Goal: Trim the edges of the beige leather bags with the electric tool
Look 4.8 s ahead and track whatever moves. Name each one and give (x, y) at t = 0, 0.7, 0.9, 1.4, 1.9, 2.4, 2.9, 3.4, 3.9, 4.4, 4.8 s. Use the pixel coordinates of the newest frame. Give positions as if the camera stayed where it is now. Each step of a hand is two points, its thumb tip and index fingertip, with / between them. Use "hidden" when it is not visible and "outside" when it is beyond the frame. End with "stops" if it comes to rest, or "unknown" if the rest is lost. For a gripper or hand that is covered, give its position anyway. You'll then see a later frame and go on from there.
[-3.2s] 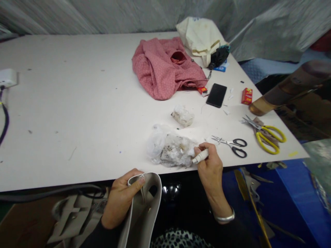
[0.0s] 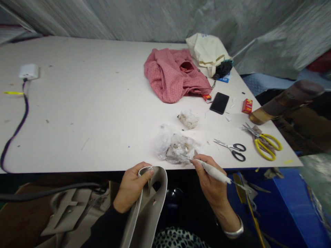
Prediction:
beige leather bag: (146, 207) (143, 236) (144, 240) (144, 242) (145, 245) (145, 246) (144, 247) (136, 227) (140, 223) (142, 229) (146, 234)
white wrapped trimming tool: (215, 172) (222, 177) (215, 179) (206, 179) (199, 175) (198, 174) (190, 176) (225, 168) (210, 164) (208, 166) (200, 166)
left hand: (155, 170)/(154, 172) (163, 183)/(162, 184) (164, 185)/(163, 185) (166, 189)/(165, 190) (168, 189)/(166, 191) (168, 190)/(167, 192) (168, 190)/(165, 195) (155, 174)/(150, 175) (156, 172)/(152, 172) (161, 177)/(158, 176) (166, 181)/(163, 180)
right hand: (195, 162)/(193, 161) (194, 162)/(193, 162) (191, 173)/(187, 172) (184, 177)/(180, 180) (179, 177)/(178, 182) (178, 177)/(177, 182) (169, 181)/(170, 189) (205, 158)/(201, 159) (191, 156)/(188, 157) (187, 163)/(183, 167) (178, 168)/(176, 175)

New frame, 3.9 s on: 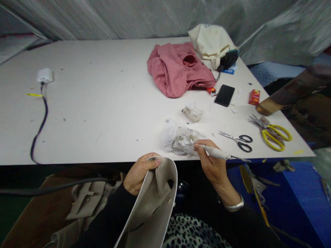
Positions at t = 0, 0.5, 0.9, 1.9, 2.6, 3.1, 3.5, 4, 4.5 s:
beige leather bag: (152, 203) (154, 208) (158, 211) (163, 223) outside outside outside outside (124, 247)
white wrapped trimming tool: (215, 152) (213, 153) (205, 154) (213, 154) (234, 216) outside outside outside outside
left hand: (164, 160)/(160, 161) (169, 164)/(166, 164) (173, 168)/(170, 168) (178, 175)/(173, 177) (86, 186)/(82, 188) (21, 219)/(6, 242) (59, 223)/(53, 237) (69, 241)/outside (65, 238)/outside
right hand: (196, 145)/(193, 147) (193, 151)/(189, 155) (184, 156)/(183, 162) (192, 155)/(190, 163) (201, 189)/(201, 190) outside outside outside outside

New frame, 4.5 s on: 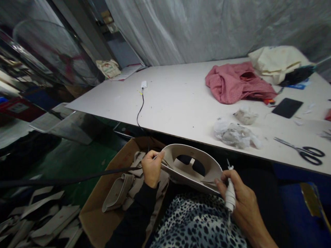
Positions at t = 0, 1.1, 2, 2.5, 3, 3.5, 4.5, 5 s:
beige leather bag: (190, 168) (189, 171) (190, 168) (193, 166) (186, 168) (210, 191) (225, 163) (224, 159)
white wrapped trimming tool: (230, 193) (228, 196) (224, 196) (233, 193) (269, 198) (252, 174) (285, 153) (274, 144)
left hand: (163, 151)/(161, 158) (166, 157)/(163, 160) (175, 154)/(174, 150) (170, 160)/(175, 153) (168, 135)/(173, 139) (220, 151)/(227, 159) (232, 148)/(230, 152) (231, 144)/(229, 148)
right hand: (216, 181)/(220, 184) (215, 183)/(218, 186) (209, 184)/(215, 187) (216, 178)/(222, 184) (242, 173)/(242, 177) (230, 161)/(236, 151) (264, 139)/(257, 138) (251, 136)/(250, 136)

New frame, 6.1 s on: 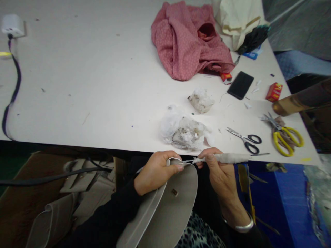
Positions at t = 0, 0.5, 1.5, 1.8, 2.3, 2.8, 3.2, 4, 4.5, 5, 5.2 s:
beige leather bag: (164, 203) (165, 208) (159, 239) outside outside outside (109, 204) (127, 213) (128, 210) (123, 220) (118, 223)
white wrapped trimming tool: (228, 158) (222, 156) (206, 158) (206, 172) (199, 175) outside outside (169, 213) (164, 222) (167, 243) outside
left hand: (182, 167)/(182, 166) (184, 171)/(184, 172) (187, 200)/(184, 198) (185, 211)/(184, 204) (184, 218)/(184, 211) (162, 194)/(157, 192) (35, 200)/(31, 202) (78, 212)/(81, 217) (91, 208)/(94, 204) (84, 212)/(87, 212) (72, 224)/(80, 221)
right hand: (207, 153)/(200, 159) (200, 154)/(197, 163) (188, 169)/(187, 179) (184, 186)/(183, 188) (177, 192)/(178, 193) (235, 214)/(217, 183) (198, 247)/(197, 237) (153, 210)/(166, 206) (153, 214)/(160, 213) (153, 229)/(159, 235) (157, 233)/(162, 239)

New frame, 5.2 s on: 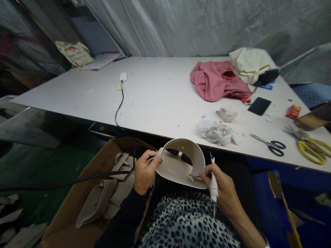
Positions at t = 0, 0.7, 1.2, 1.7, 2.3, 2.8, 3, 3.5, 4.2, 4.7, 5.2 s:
beige leather bag: (180, 163) (172, 190) (185, 174) (181, 162) (198, 167) (197, 170) (195, 172) (197, 175) (199, 176) (198, 181) (196, 201)
white wrapped trimming tool: (214, 185) (221, 183) (223, 170) (230, 159) (246, 146) (241, 138) (253, 144) (250, 152) (238, 137) (265, 153) (238, 180)
left hand: (160, 156)/(160, 159) (203, 171)/(218, 163) (205, 165)/(216, 155) (200, 143)/(198, 143) (215, 151)/(211, 151) (214, 151)/(211, 151) (213, 151)/(211, 152) (216, 154)/(215, 153) (218, 157)/(216, 156) (219, 160)/(216, 160) (226, 170)/(220, 169)
right hand: (202, 175)/(206, 180) (205, 169)/(209, 171) (212, 158)/(214, 159) (222, 146)/(217, 144) (230, 136)/(229, 136) (226, 131)/(225, 133) (234, 134)/(232, 135) (230, 146)/(226, 150) (224, 137)/(221, 146) (244, 146)/(236, 151) (221, 172)/(226, 170)

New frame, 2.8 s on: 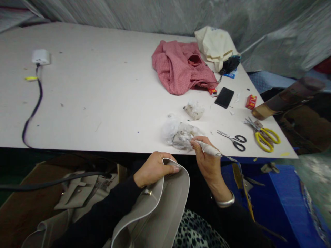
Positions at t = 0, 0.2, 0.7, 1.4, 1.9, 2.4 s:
beige leather bag: (158, 207) (156, 211) (158, 215) (158, 222) (156, 233) outside
white wrapped trimming tool: (208, 149) (220, 158) (218, 168) (204, 151) (233, 174) (206, 217)
left hand: (179, 170)/(177, 169) (179, 170)/(177, 169) (182, 173)/(181, 171) (184, 180)/(182, 178) (185, 187)/(181, 184) (191, 208)/(185, 204)
right hand: (192, 142)/(192, 142) (201, 146)/(198, 146) (197, 162)/(193, 166) (188, 155)/(186, 164) (211, 166)/(203, 170) (185, 212)/(192, 203)

